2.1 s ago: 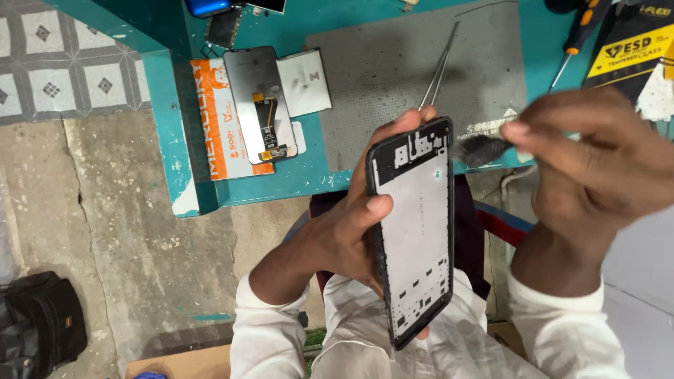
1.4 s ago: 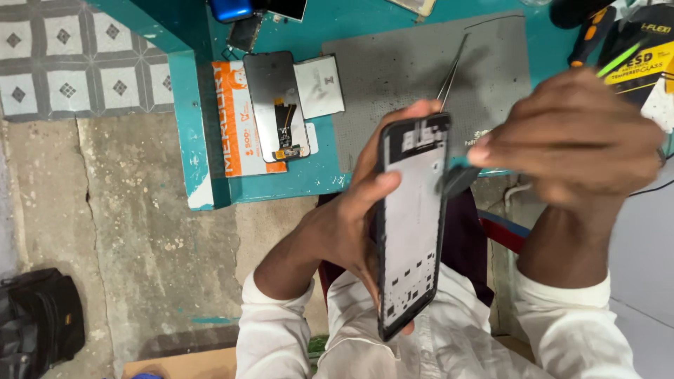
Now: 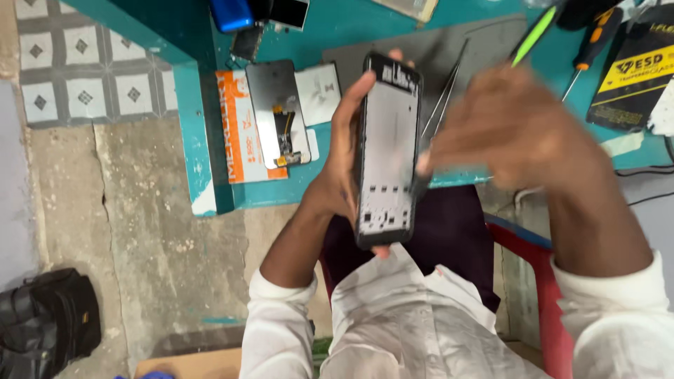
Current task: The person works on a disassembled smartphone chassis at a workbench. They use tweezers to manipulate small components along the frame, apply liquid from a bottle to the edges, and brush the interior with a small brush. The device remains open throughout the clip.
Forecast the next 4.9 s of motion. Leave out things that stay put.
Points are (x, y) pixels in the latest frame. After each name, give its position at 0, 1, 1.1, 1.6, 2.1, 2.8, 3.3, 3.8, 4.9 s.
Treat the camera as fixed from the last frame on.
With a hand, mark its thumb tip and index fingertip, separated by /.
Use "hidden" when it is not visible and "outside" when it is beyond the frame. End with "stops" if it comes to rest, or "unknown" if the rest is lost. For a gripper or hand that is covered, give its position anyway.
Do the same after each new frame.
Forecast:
black smartphone chassis: (388, 151) (378, 130) (377, 141) (389, 145) (384, 148) (432, 114) (393, 183) (379, 162) (375, 160)
green and black toothbrush: (495, 89) (490, 61) (468, 121) (467, 25) (463, 140) (513, 95) (425, 143) hidden hidden
left hand: (380, 257)/(370, 73) (385, 236)/(352, 75) (385, 235)/(355, 71) (384, 245)/(371, 78) (428, 217)/(340, 93) (375, 248)/(341, 108) (350, 253)/(390, 86) (366, 259)/(365, 86) (352, 266)/(364, 96)
right hand: (467, 173)/(428, 154) (456, 177)/(422, 156) (460, 203)/(425, 176) (502, 14)/(466, 17) (437, 137)/(427, 114) (500, 93)/(471, 88) (420, 115)/(399, 123) (464, 103)/(452, 86) (447, 148)/(430, 145)

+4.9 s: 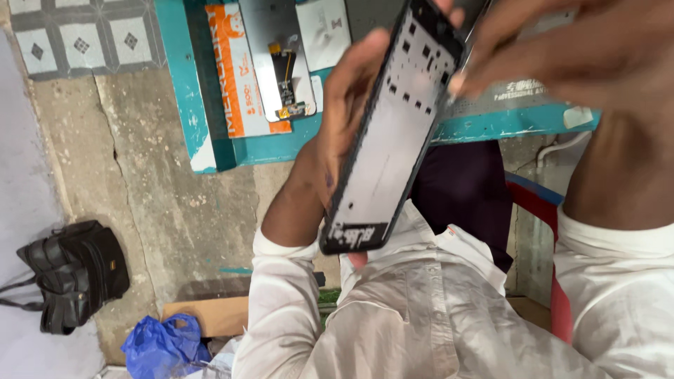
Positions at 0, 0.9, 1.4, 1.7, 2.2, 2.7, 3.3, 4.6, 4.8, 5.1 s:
black smartphone chassis: (392, 126) (395, 118) (399, 137) (375, 142) (377, 148) (379, 145) (383, 141) (332, 113) (367, 135) (382, 134)
green and black toothbrush: hidden hidden (524, 53) (488, 175) (505, 195) (504, 188) (506, 178) (589, 71) stops
left hand: (359, 243)/(381, 41) (370, 212)/(385, 44) (408, 245)/(364, 77) (416, 202)/(330, 111) (405, 181)/(330, 117) (411, 189)/(325, 109) (426, 196)/(330, 100) (418, 197)/(291, 87) (431, 218)/(312, 97) (429, 222)/(338, 83)
right hand: (481, 112)/(460, 108) (487, 108)/(454, 104) (539, 67)/(535, 40) (468, 187)/(456, 162) (460, 203)/(455, 194) (462, 197)/(457, 195) (467, 185)/(456, 187) unknown

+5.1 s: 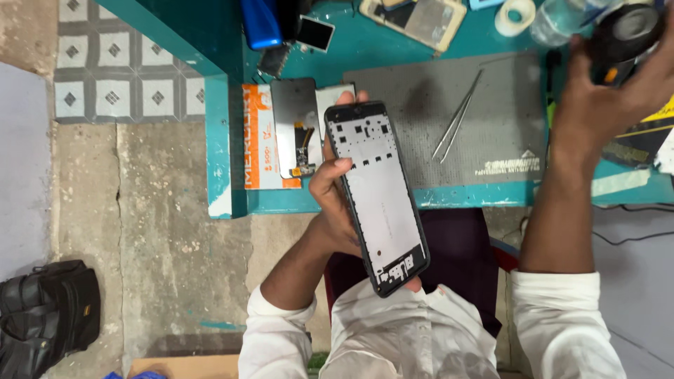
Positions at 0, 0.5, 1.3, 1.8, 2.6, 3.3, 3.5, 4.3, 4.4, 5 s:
black smartphone chassis: (377, 198) (412, 196) (411, 191) (404, 184) (398, 178) (393, 173) (392, 171) (381, 164) (379, 164) (361, 153)
dark bottle of cleaning liquid: (623, 40) (507, 88) (493, 86) (489, 93) (481, 98) (480, 107) (480, 108) (477, 119) (476, 119) (474, 127)
left hand: (417, 273)/(346, 159) (419, 282)/(404, 159) (418, 279)/(404, 159) (417, 272)/(396, 152) (418, 263)/(392, 148) (419, 260)/(384, 146) (418, 258)/(382, 144) (416, 246)/(370, 138) (416, 247)/(366, 136) (412, 240)/(339, 130)
right hand: (570, 47)/(654, 6) (484, 77)/(503, 73) (489, 84)/(478, 74) (480, 90)/(473, 83) (478, 93)/(461, 96) (459, 106)/(455, 116) (455, 108)/(455, 120) (447, 118)/(449, 138) (445, 117)/(447, 138) (446, 129)/(445, 151)

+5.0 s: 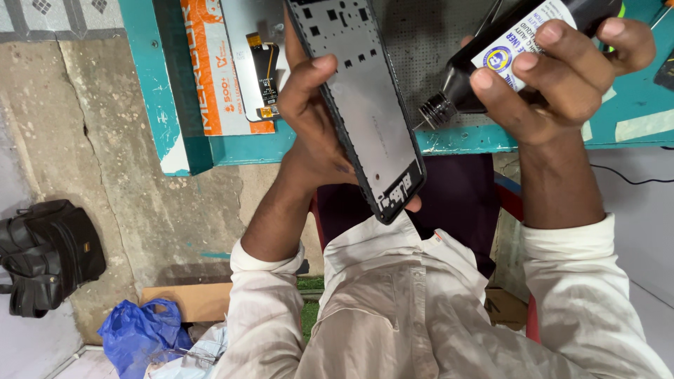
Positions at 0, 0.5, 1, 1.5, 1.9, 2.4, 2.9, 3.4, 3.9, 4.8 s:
black smartphone chassis: (356, 97) (351, 90) (330, 89) (319, 80) (365, 67) (386, 80) stops
dark bottle of cleaning liquid: (519, 53) (524, 55) (515, 62) (524, 53) outside outside hidden hidden hidden hidden
metal tweezers: (484, 23) (484, 23) (484, 23) (484, 23) (484, 23) (484, 23) (485, 47) (530, 102) (501, 107) (467, 149)
left hand: (418, 205)/(322, 66) (418, 190)/(306, 58) (414, 173)/(273, 62) (415, 171)/(279, 48) (398, 159)/(360, 18) (411, 159)/(387, 29) (405, 155)/(383, 26) (399, 138)/(374, 21) (394, 139)/(371, 17) (396, 135)/(361, 30)
right hand: (477, 54)/(473, 89) (472, 43)/(479, 87) (465, 55)/(471, 94) (462, 70)/(515, 65) unknown

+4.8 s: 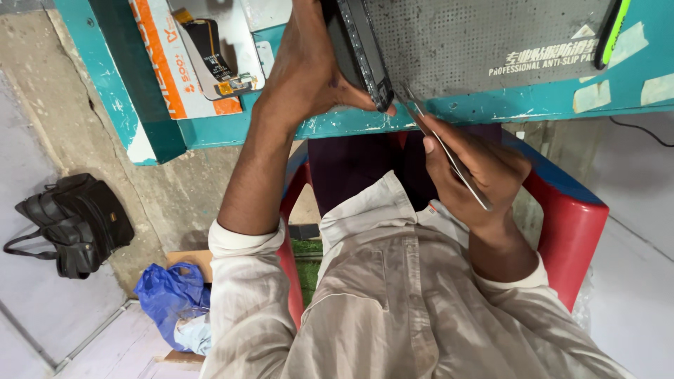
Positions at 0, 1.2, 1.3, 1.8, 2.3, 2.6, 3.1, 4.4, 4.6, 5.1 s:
metal tweezers: (444, 147) (454, 141) (462, 134) (447, 145) (448, 142) (442, 126) (432, 105) (437, 141) (420, 84) (424, 86)
left hand: (384, 111)/outside (377, 108)/outside (375, 107)/outside (381, 109)/(334, 2) (380, 107)/(333, 1) (383, 108)/outside (384, 105)/outside (381, 111)/outside (383, 110)/outside (379, 111)/outside
right hand: (427, 135)/(433, 111) (426, 118)/(430, 101) (434, 113)/(435, 97) (424, 123)/(423, 101) (427, 122)/(425, 101) (419, 109)/(420, 88) (408, 84)/(408, 59) (412, 112)/(410, 89) (398, 66)/(396, 42) (403, 72)/(400, 42)

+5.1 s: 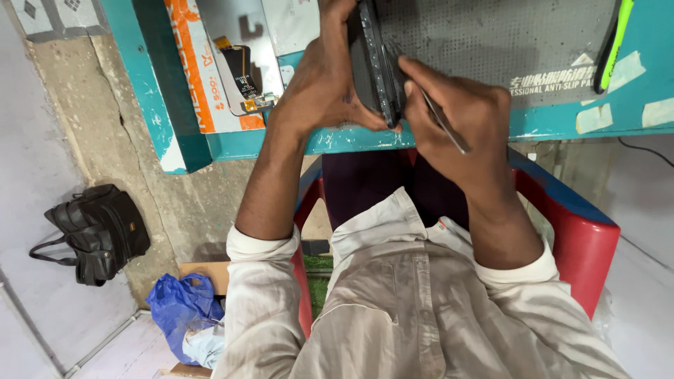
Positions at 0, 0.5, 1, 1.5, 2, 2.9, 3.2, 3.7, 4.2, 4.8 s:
metal tweezers: (430, 103) (426, 129) (428, 135) (422, 137) (428, 139) (419, 58) (438, 137) (443, 164) (421, 188) (425, 170)
left hand: (390, 127)/outside (388, 137)/outside (387, 135)/outside (387, 133)/outside (389, 129)/outside (391, 128)/outside (387, 125)/outside (389, 125)/outside (385, 120)/(350, 11) (383, 122)/(357, 22)
right hand: (412, 91)/(409, 65) (406, 103)/(404, 77) (408, 106)/(404, 79) (403, 110)/(398, 85) (406, 110)/(401, 81) (398, 38)/(388, 10) (414, 112)/(409, 86) (419, 138)/(416, 102) (412, 157)/(408, 132) (417, 148)/(417, 123)

